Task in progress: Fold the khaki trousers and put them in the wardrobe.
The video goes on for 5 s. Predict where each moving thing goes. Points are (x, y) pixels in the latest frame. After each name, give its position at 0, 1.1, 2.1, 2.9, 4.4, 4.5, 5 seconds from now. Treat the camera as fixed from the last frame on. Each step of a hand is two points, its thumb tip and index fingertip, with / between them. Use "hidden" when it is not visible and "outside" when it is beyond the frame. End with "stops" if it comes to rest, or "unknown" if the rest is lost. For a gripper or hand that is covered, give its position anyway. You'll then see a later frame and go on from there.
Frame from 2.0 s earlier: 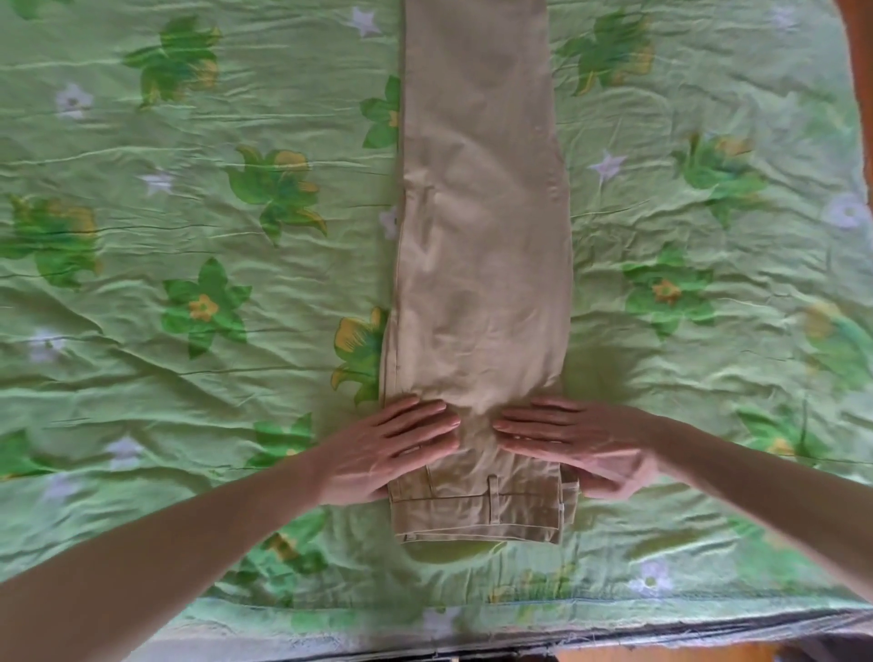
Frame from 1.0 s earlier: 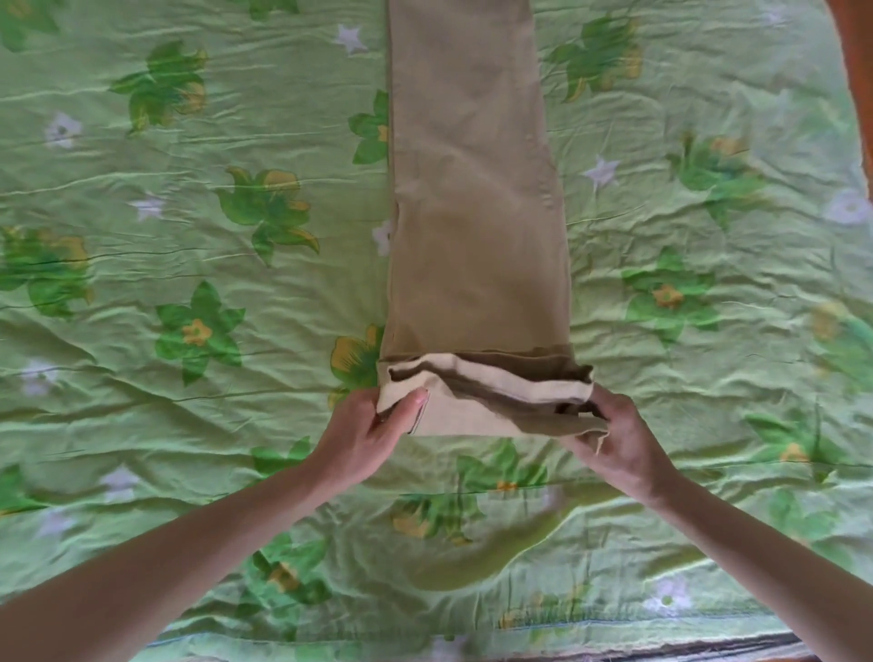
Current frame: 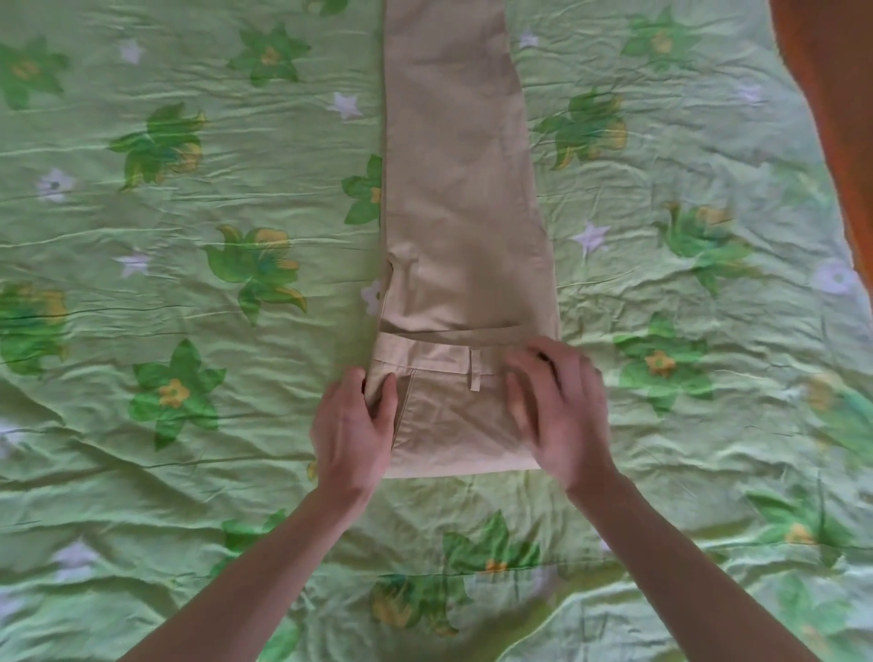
khaki trousers: (464, 266) (462, 255) (462, 281) (460, 258) (463, 315) (460, 323) (460, 307)
left hand: (388, 378)/(371, 395) (391, 489)/(427, 392) (379, 392)/(397, 380) (423, 374)/(408, 326) (427, 475)/(462, 426) (432, 488)/(477, 458) (401, 385)/(396, 368)
right hand: (509, 378)/(517, 351) (525, 483)/(506, 408) (554, 372)/(560, 374) (529, 340)/(544, 305) (554, 514)/(518, 437) (567, 514)/(518, 438) (561, 339)/(550, 345)

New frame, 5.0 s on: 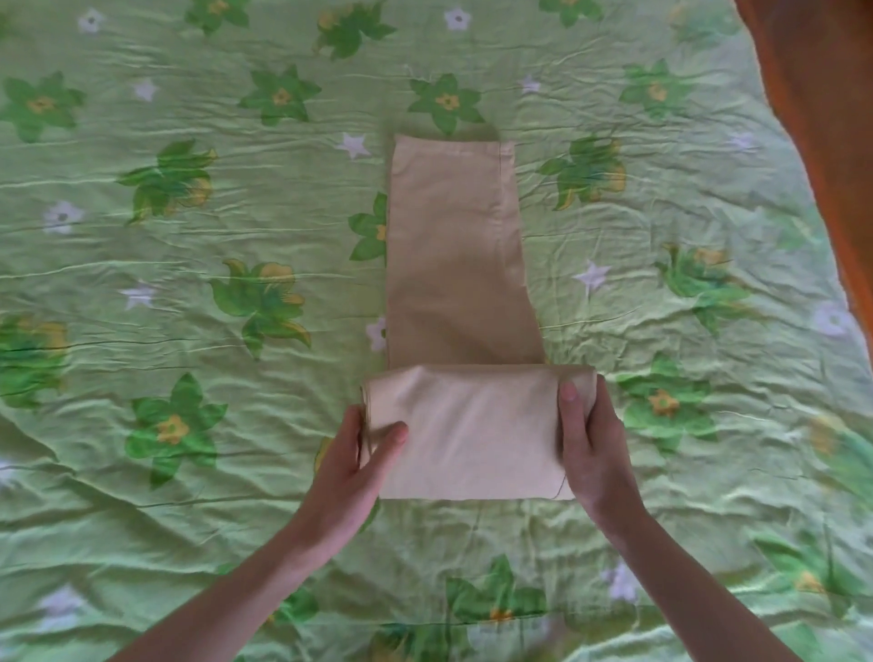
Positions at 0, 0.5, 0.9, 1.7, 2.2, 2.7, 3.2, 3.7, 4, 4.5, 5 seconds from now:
khaki trousers: (467, 348) (457, 331) (458, 326) (466, 358) (457, 337) (460, 323) (461, 318) (464, 316) (459, 306) (464, 318) (463, 367)
left hand: (408, 429)/(401, 408) (385, 402)/(371, 400) (454, 471)/(447, 397) (432, 488)/(439, 450) (386, 342)/(384, 350) (417, 314)/(387, 317) (429, 327)/(398, 281) (439, 341)/(417, 286) (454, 357)/(440, 302) (419, 425)/(441, 334) (416, 397)/(443, 362)
right hand: (569, 384)/(556, 385) (529, 354)/(557, 327) (488, 407)/(498, 352) (559, 486)/(549, 419) (539, 348)/(550, 342) (536, 321)/(550, 341) (508, 330)/(533, 293) (486, 355)/(508, 310) (463, 357)/(471, 310) (494, 438)/(486, 341) (513, 391)/(512, 329)

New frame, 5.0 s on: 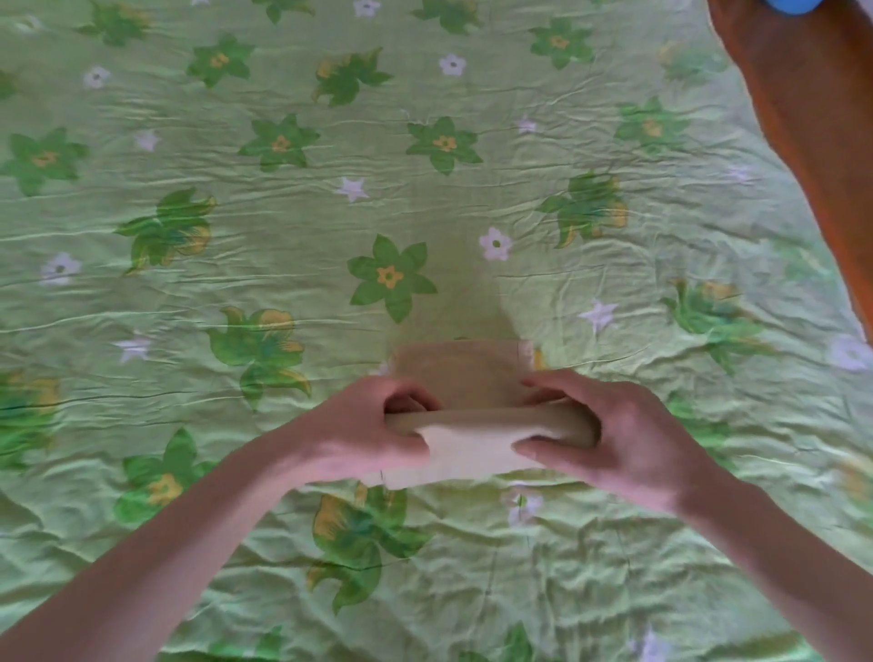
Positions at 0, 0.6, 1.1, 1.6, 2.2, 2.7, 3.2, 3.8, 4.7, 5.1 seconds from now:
khaki trousers: (471, 423) (455, 352) (460, 352) (468, 374) (647, 441) hidden hidden hidden hidden hidden
left hand: (421, 457)/(448, 416) (442, 372)/(411, 325) (448, 362)/(367, 330) (441, 355)/(395, 353) (572, 388)/(474, 300) unknown
right hand: (525, 452)/(521, 380) (474, 368)/(481, 320) (507, 333)/(554, 319) (505, 359)/(530, 340) (814, 411)/(823, 400) unknown

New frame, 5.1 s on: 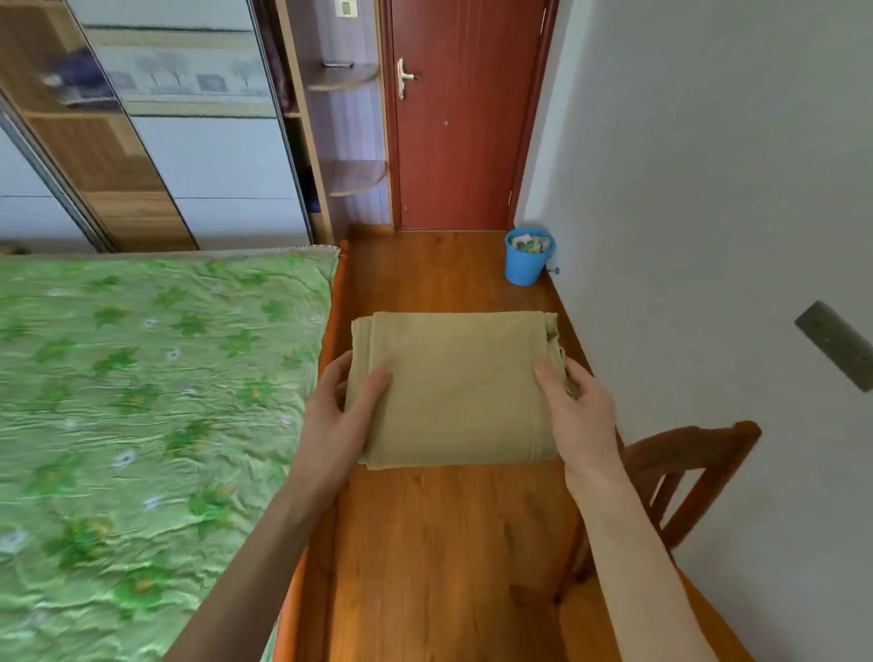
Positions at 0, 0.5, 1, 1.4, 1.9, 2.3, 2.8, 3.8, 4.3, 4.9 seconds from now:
khaki trousers: (458, 389) (433, 267) (414, 176) (410, 136) (401, 101) (371, 90) (320, 77) (219, 67) (149, 67) (83, 59)
left hand: (383, 366)/(360, 346) (368, 246)/(347, 243) (366, 160)/(354, 164) (376, 122)/(362, 126) (369, 93)/(360, 99) (341, 86)/(331, 96) (292, 72)/(287, 83) (199, 63)/(188, 80) (124, 63)/(111, 82) (52, 51)/(40, 68)
right hand: (537, 356)/(537, 352) (489, 236)/(483, 232) (455, 150)/(453, 149) (444, 120)/(442, 116) (426, 80)/(422, 81) (390, 68)/(387, 67) (334, 55)/(330, 59) (217, 43)/(214, 53) (148, 44)/(146, 48) (85, 38)/(83, 41)

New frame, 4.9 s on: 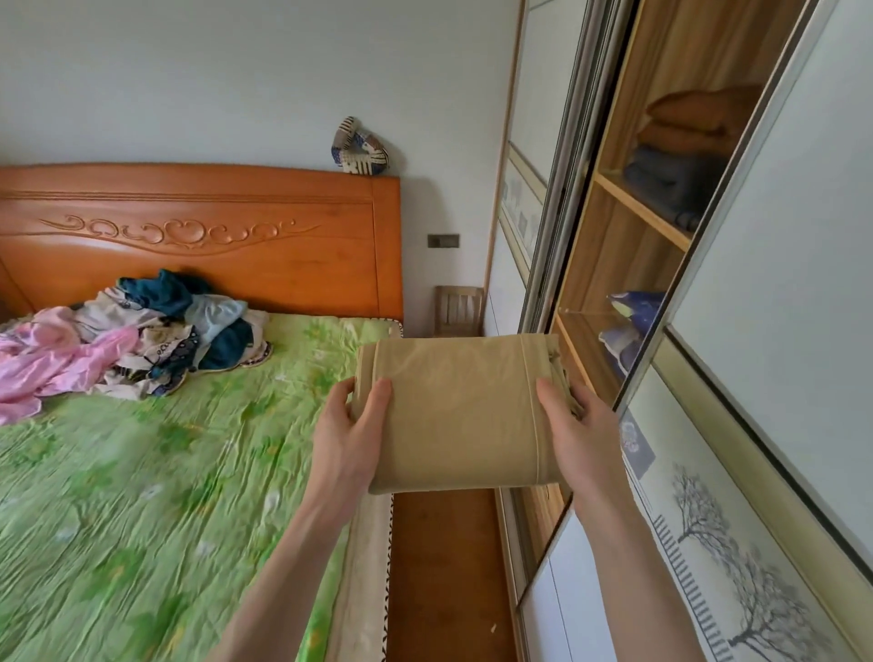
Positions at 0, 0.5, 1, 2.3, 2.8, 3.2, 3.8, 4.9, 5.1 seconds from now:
khaki trousers: (460, 412) (487, 274) (499, 210) (618, 21) (686, 40) (660, 41) (649, 40) (580, 22) (580, 22)
white sliding wardrobe door: hidden (576, 21) (576, 21) (576, 21) (576, 21) (576, 21) (576, 21) (564, 24) (557, 25)
left hand: (381, 375)/(360, 374) (432, 252)/(420, 258) (470, 205)/(463, 212) (668, 26)/(671, 44) (745, 35)/(758, 36) (732, 49)/(774, 40) (713, 56)/(742, 51) (603, 92)/(609, 53) (604, 83)/(612, 55)
right hand: (543, 375)/(546, 369) (545, 263)/(542, 265) (554, 225)/(551, 215) (727, 23)/(775, 16) (808, 29)/outside (740, 49)/(793, 40) (733, 59)/(785, 54) (612, 97)/(644, 66) (614, 93)/(646, 63)

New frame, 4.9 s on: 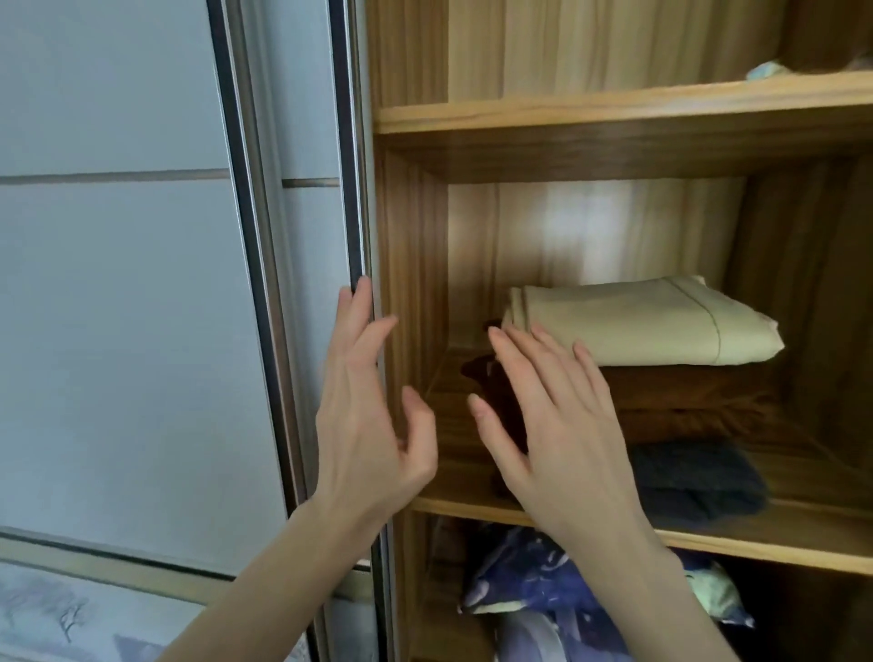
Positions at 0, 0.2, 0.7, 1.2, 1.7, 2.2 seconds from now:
white sliding wardrobe door: (322, 287) (340, 301) (412, 287) (470, 300) (618, 330) (799, 344)
left hand: (409, 383)/(393, 316) (448, 378)/(446, 326) (440, 368)/(426, 306) (480, 384)/(461, 316) (613, 394)/(595, 323) (704, 387)/(676, 317)
right hand: (480, 397)/(501, 331) (495, 392)/(518, 327) (500, 371)/(523, 305) (524, 391)/(557, 315) (673, 405)/(715, 324) (773, 406)/(846, 327)

